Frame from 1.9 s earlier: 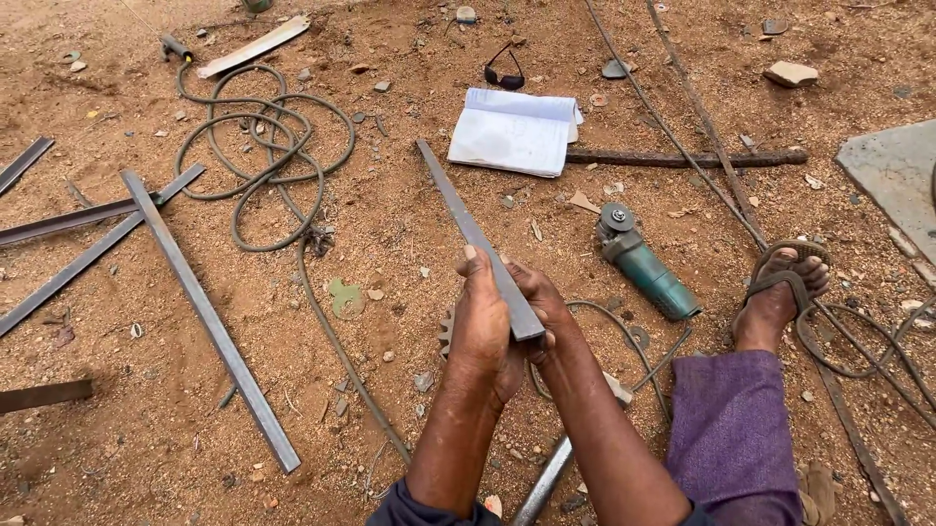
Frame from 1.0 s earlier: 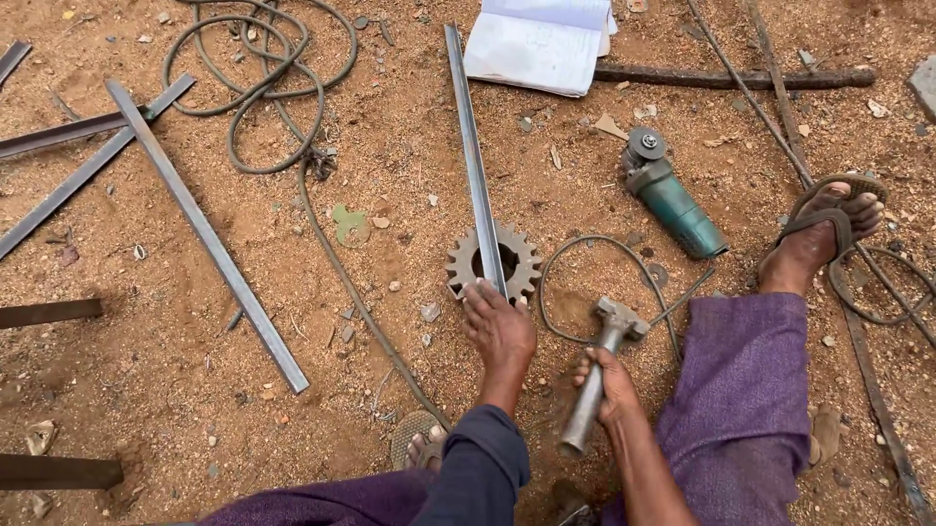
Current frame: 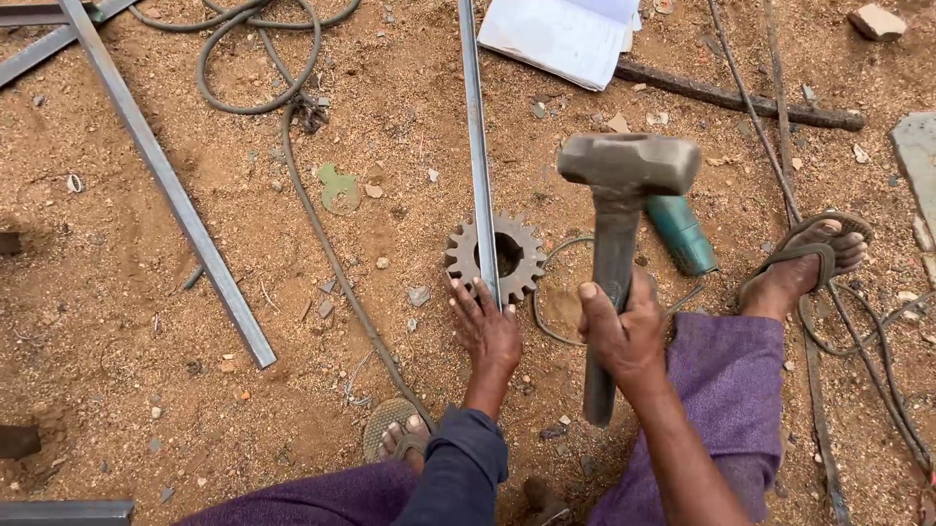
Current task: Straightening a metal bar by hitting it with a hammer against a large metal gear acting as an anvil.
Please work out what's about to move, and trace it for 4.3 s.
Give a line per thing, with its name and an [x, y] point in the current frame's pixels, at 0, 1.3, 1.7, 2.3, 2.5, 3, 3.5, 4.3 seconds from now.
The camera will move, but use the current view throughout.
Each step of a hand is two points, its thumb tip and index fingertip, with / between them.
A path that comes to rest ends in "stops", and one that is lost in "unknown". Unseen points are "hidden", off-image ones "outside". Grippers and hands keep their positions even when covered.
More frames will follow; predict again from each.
grey steel angle bar: [477, 146] [503, 176] [491, 173] [537, 172] [534, 174] [536, 169] [548, 162] [540, 260]
metal-handled sledge hammer: [614, 248] [570, 266] [541, 332] [543, 381] [545, 396] [530, 388] [538, 401] [509, 266]
left hand: [508, 305]/[473, 277] [501, 390]/[470, 346] [500, 316]/[476, 294] [534, 242]/[553, 235] [537, 236]/[547, 227] [535, 232]/[556, 233] [544, 221]/[579, 234] [546, 346]/[581, 338]
right hand: [583, 288]/[598, 279] [550, 278]/[570, 270] [522, 319]/[531, 321] [514, 328]/[529, 301] [512, 330]/[534, 310] [521, 341]/[528, 325] [506, 335]/[527, 301] [558, 293]/[535, 277]

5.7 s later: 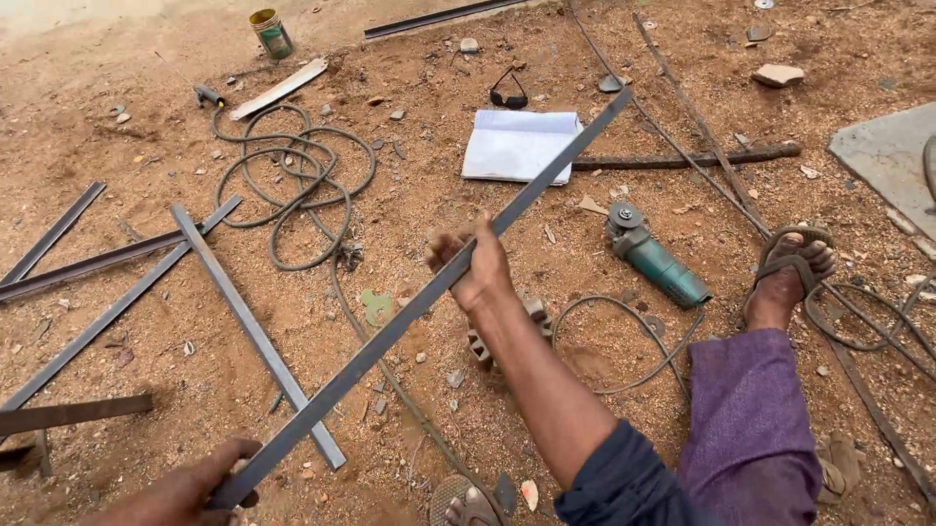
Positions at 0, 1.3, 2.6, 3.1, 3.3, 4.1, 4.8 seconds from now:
grey steel angle bar: [431, 295] [470, 386] [470, 385] [472, 390] [468, 399] [467, 415] [478, 383]
metal-handled sledge hammer: hidden [611, 290] [533, 304] [529, 294] [571, 273] [587, 237] [630, 374]
left hand: [249, 502]/[261, 440] [432, 480]/[425, 467] [476, 381]/[471, 378] [478, 395]/[474, 393] [473, 401]/[471, 396] [470, 419]/[464, 416] unknown
right hand: [486, 218]/[463, 235] [600, 354]/[618, 338] [556, 330]/[566, 321] [565, 329]/[582, 320] [589, 313]/[607, 313] [582, 291]/[602, 276] [625, 400]/[637, 396]

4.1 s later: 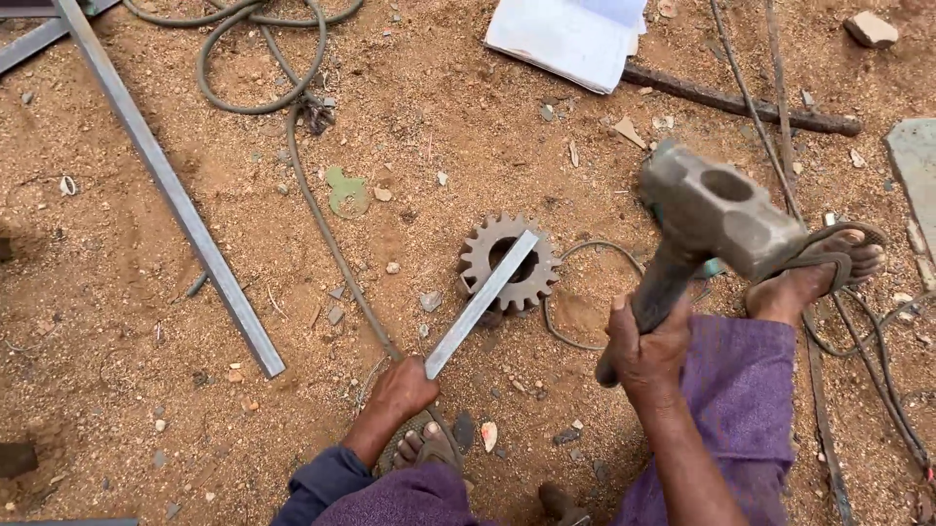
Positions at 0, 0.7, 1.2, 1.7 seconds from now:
grey steel angle bar: [424, 380] [442, 345] [454, 320] [557, 331]
metal-handled sledge hammer: [680, 256] [621, 385] [620, 438] [620, 438]
right hand: [615, 298]/[641, 283] [593, 395]/[604, 391] [479, 405]/[479, 393] [546, 355]/[514, 352]

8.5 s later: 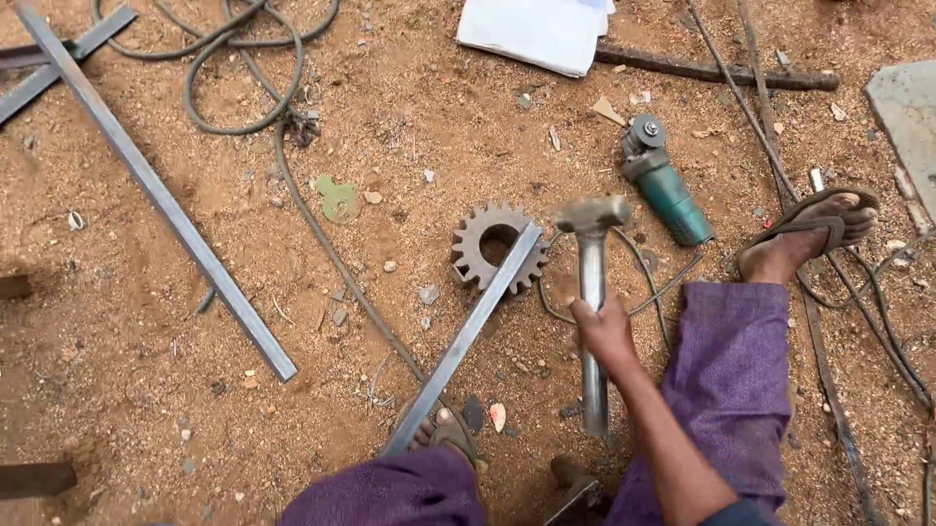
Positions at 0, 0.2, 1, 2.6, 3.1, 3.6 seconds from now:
grey steel angle bar: hidden [443, 382] [454, 338] [179, 279] [65, 361] [65, 361]
metal-handled sledge hammer: [592, 292] [581, 372] [602, 301] [593, 338] [594, 346] [596, 356]
right hand: [575, 300]/[586, 295] [570, 356]/[577, 357] [590, 333]/[608, 313] [578, 364]/[586, 360] unknown

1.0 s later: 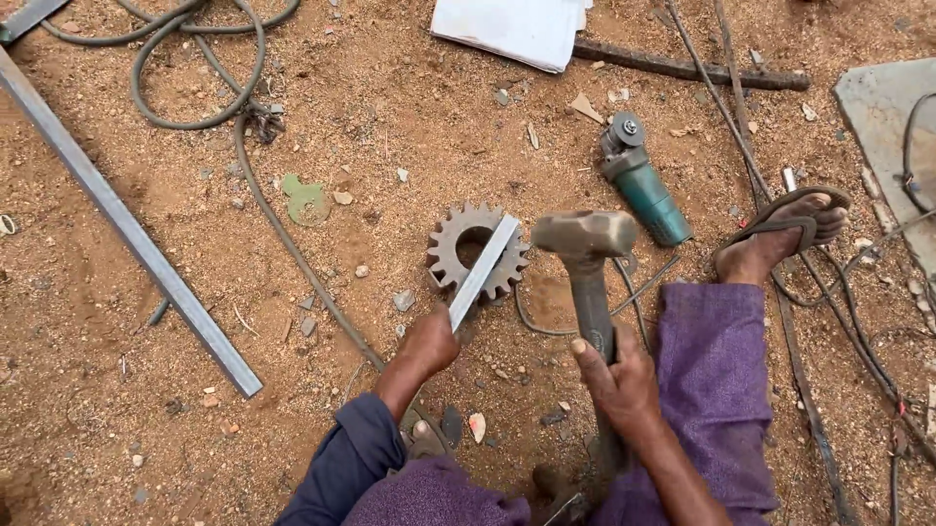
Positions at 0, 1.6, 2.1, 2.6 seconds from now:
grey steel angle bar: [439, 343] [150, 266] [14, 349] [14, 349]
metal-handled sledge hammer: [592, 314] [574, 349] [575, 358] [577, 367]
left hand: [469, 335]/[444, 323] [183, 266]/[142, 258] [122, 495]/[109, 498] [188, 349]/[170, 365]
right hand: [579, 346]/[596, 326] [558, 375]/[565, 371] unknown

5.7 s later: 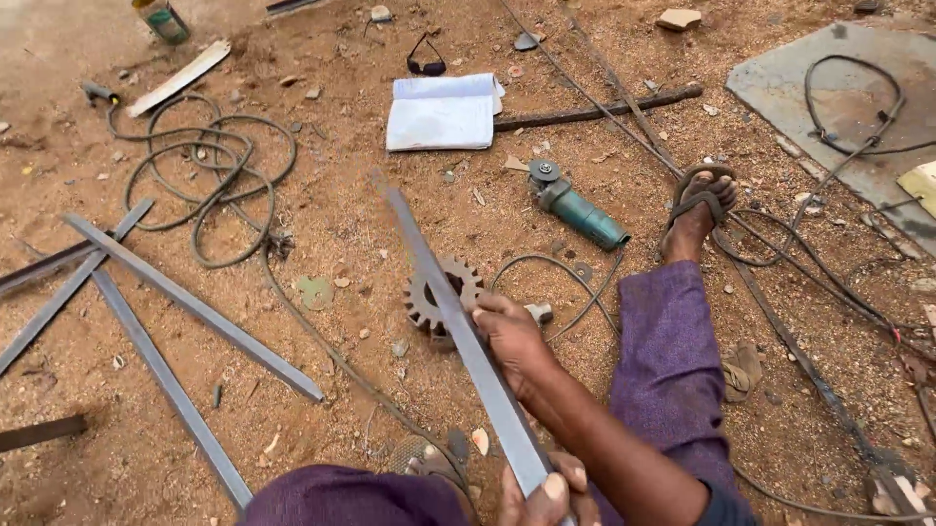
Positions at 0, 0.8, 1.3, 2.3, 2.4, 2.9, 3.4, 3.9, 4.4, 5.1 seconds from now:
metal-handled sledge hammer: [538, 314] [538, 314] [538, 314] [538, 314] [538, 314] [538, 314] [553, 361] [572, 355] [571, 221] [555, 234]
second grey steel angle bar: [468, 343] [469, 326] [459, 329] [451, 329] [446, 329] [382, 373] [463, 282] [461, 240] [444, 256] [433, 298]
left hand: [550, 483]/[565, 475] [471, 364]/[535, 343] [451, 353]/[524, 330] [450, 333]/[516, 338] [447, 331]/[504, 336] [405, 458]/[391, 409] [414, 435]/[413, 421] [447, 335]/[426, 320] [450, 324]/[430, 317] [432, 368]/[421, 358]
right hand: [474, 310]/[472, 301] [491, 249]/[461, 266] [500, 238]/[459, 270] [488, 251]/[446, 265] [485, 253]/[442, 269] [435, 275]/[420, 289] [545, 354]/[563, 330] [567, 365]/[573, 356] [541, 279]/[562, 241] [523, 270]/[535, 265]

